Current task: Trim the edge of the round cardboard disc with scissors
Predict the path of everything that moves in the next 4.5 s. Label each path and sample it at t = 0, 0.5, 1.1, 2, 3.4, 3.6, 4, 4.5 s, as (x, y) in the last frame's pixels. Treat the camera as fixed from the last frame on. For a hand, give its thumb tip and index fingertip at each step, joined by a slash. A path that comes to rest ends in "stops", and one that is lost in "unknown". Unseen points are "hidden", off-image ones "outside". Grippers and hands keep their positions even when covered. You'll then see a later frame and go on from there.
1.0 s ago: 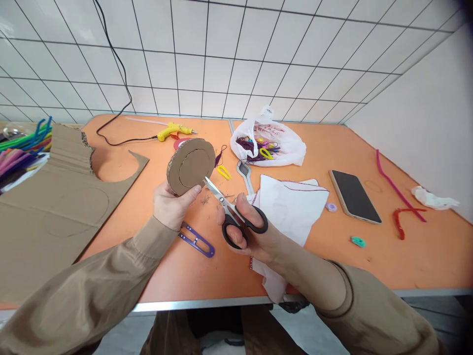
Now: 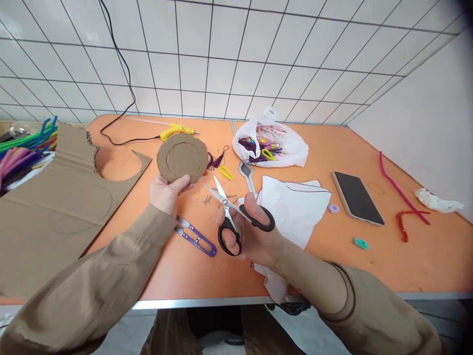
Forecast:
round cardboard disc: (183, 159) (194, 162) (195, 162) (195, 163) (193, 160) (195, 161) (198, 164) (198, 164)
left hand: (196, 176)/(184, 166) (204, 184)/(196, 176) stops

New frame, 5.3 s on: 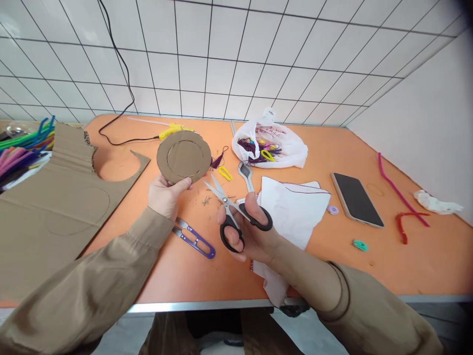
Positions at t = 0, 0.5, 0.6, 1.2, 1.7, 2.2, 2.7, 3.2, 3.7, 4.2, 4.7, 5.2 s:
round cardboard disc: (184, 157) (193, 160) (193, 160) (196, 161) (195, 162) (184, 158) (217, 186) (220, 177) (194, 160) (197, 162) (199, 166) (199, 166)
black-handled scissors: (232, 209) (229, 212) (229, 211) (231, 211) (230, 213) (230, 216) (248, 187) (253, 183) (237, 216) (230, 222) stops
left hand: (197, 180)/(188, 173) (203, 184)/(193, 178) (203, 184)/(194, 177) (203, 186)/(195, 179) (203, 187)/(194, 181) (193, 179)/(185, 173) (211, 202)/(212, 186) (224, 201)/(217, 201) (209, 185)/(204, 185) (213, 188)/(208, 186) (215, 192)/(211, 187) (216, 192)/(210, 189)
right hand: (247, 186)/(219, 220) (243, 194)/(220, 225) (244, 193)/(221, 226) (243, 188)/(221, 223) (240, 193)/(220, 230) (246, 196)/(218, 232) (230, 191)/(234, 198) (238, 182)/(237, 188) (251, 198)/(221, 226) (244, 206)/(216, 235) (244, 205)/(214, 231) (241, 204)/(212, 231)

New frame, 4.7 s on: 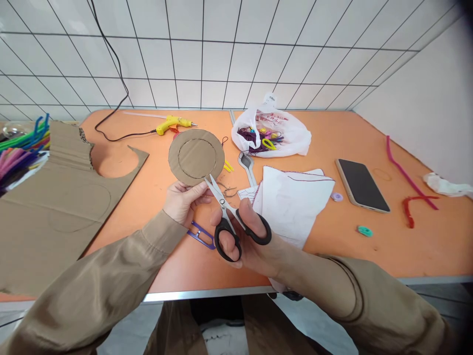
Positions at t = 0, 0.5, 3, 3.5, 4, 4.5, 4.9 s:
round cardboard disc: (197, 158) (197, 158) (214, 181) (215, 182) stops
black-handled scissors: (229, 212) (227, 213) (258, 173) stops
left hand: (214, 183)/(210, 180) (215, 184)/(209, 181) (217, 194)/(214, 181) (224, 197)/(223, 181) (206, 179)/(209, 175) (196, 172)/(210, 170) (180, 171)/(208, 171)
right hand: (244, 195)/(214, 223) (240, 195)/(212, 223) (239, 176)/(237, 178) (239, 178)/(241, 179) (244, 174)/(241, 177) (240, 178)/(242, 173) (240, 178)/(241, 173)

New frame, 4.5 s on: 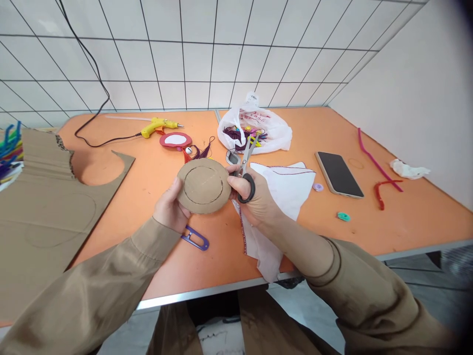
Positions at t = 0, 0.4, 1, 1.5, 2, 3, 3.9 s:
round cardboard disc: (204, 185) (203, 185) (202, 186) (186, 179) (174, 171) (179, 169) (180, 174)
black-handled scissors: (245, 170) (243, 170) (242, 170) (242, 175) (222, 202) (219, 201) (216, 204)
left hand: (183, 173)/(198, 171) (168, 174)/(196, 172) (184, 175)/(200, 171) (182, 173)/(181, 168) (168, 167)/(167, 160) (187, 181)/(180, 156) (191, 184)/(180, 166)
right hand: (226, 177)/(228, 172) (226, 177)/(227, 172) (225, 178)/(226, 173) (227, 172)/(229, 183) (210, 204)/(215, 218) (204, 206)/(214, 218) (201, 205)/(208, 217)

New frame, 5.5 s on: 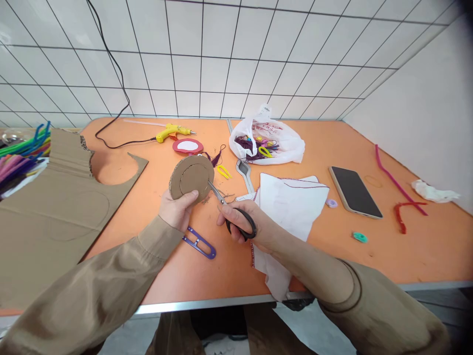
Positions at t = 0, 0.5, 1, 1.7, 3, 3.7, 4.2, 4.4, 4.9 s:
round cardboard disc: (192, 179) (190, 180) (190, 178) (190, 179) (181, 173) (190, 175) stops
left hand: (202, 189)/(193, 170) (200, 188)/(191, 175) (199, 186)/(190, 168) (201, 187)/(190, 167) (194, 179)/(180, 166) (197, 182)/(186, 164) (198, 184)/(185, 163) (199, 186)/(188, 164) (201, 185)/(191, 169)
right hand: (216, 208)/(221, 226) (215, 208)/(221, 224) (213, 215)/(218, 222) (217, 208)/(220, 222) (217, 215)/(217, 231) (222, 207)/(222, 223) (226, 204)/(223, 223) stops

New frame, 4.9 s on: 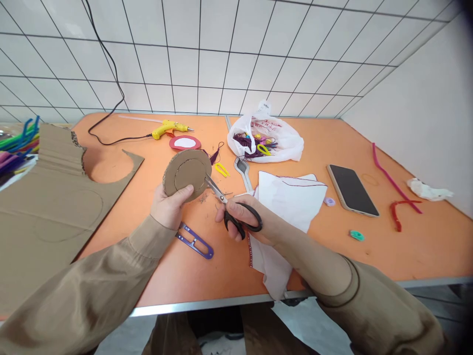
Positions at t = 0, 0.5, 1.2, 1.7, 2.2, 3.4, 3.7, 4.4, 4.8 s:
round cardboard disc: (188, 175) (189, 176) (189, 174) (189, 175) (178, 164) (221, 214) (219, 219) (215, 227) (213, 233)
black-handled scissors: (229, 205) (229, 207) (229, 209) (229, 209) (231, 215) (252, 187) (246, 193) (241, 199) (237, 205)
left hand: (198, 184)/(187, 167) (196, 185)/(188, 165) (193, 186)/(192, 169) (192, 182)/(194, 170) (181, 170)/(177, 155) (198, 189)/(210, 174) (219, 207)/(224, 199) (221, 211)/(211, 217) (224, 213)/(207, 220)
right hand: (223, 202)/(220, 222) (221, 204)/(222, 225) (220, 208)/(222, 226) (217, 210)/(225, 227) (214, 227)/(223, 231) (238, 201)/(238, 188) (233, 209)/(230, 195) (228, 216)/(226, 202) (227, 219)/(221, 204)

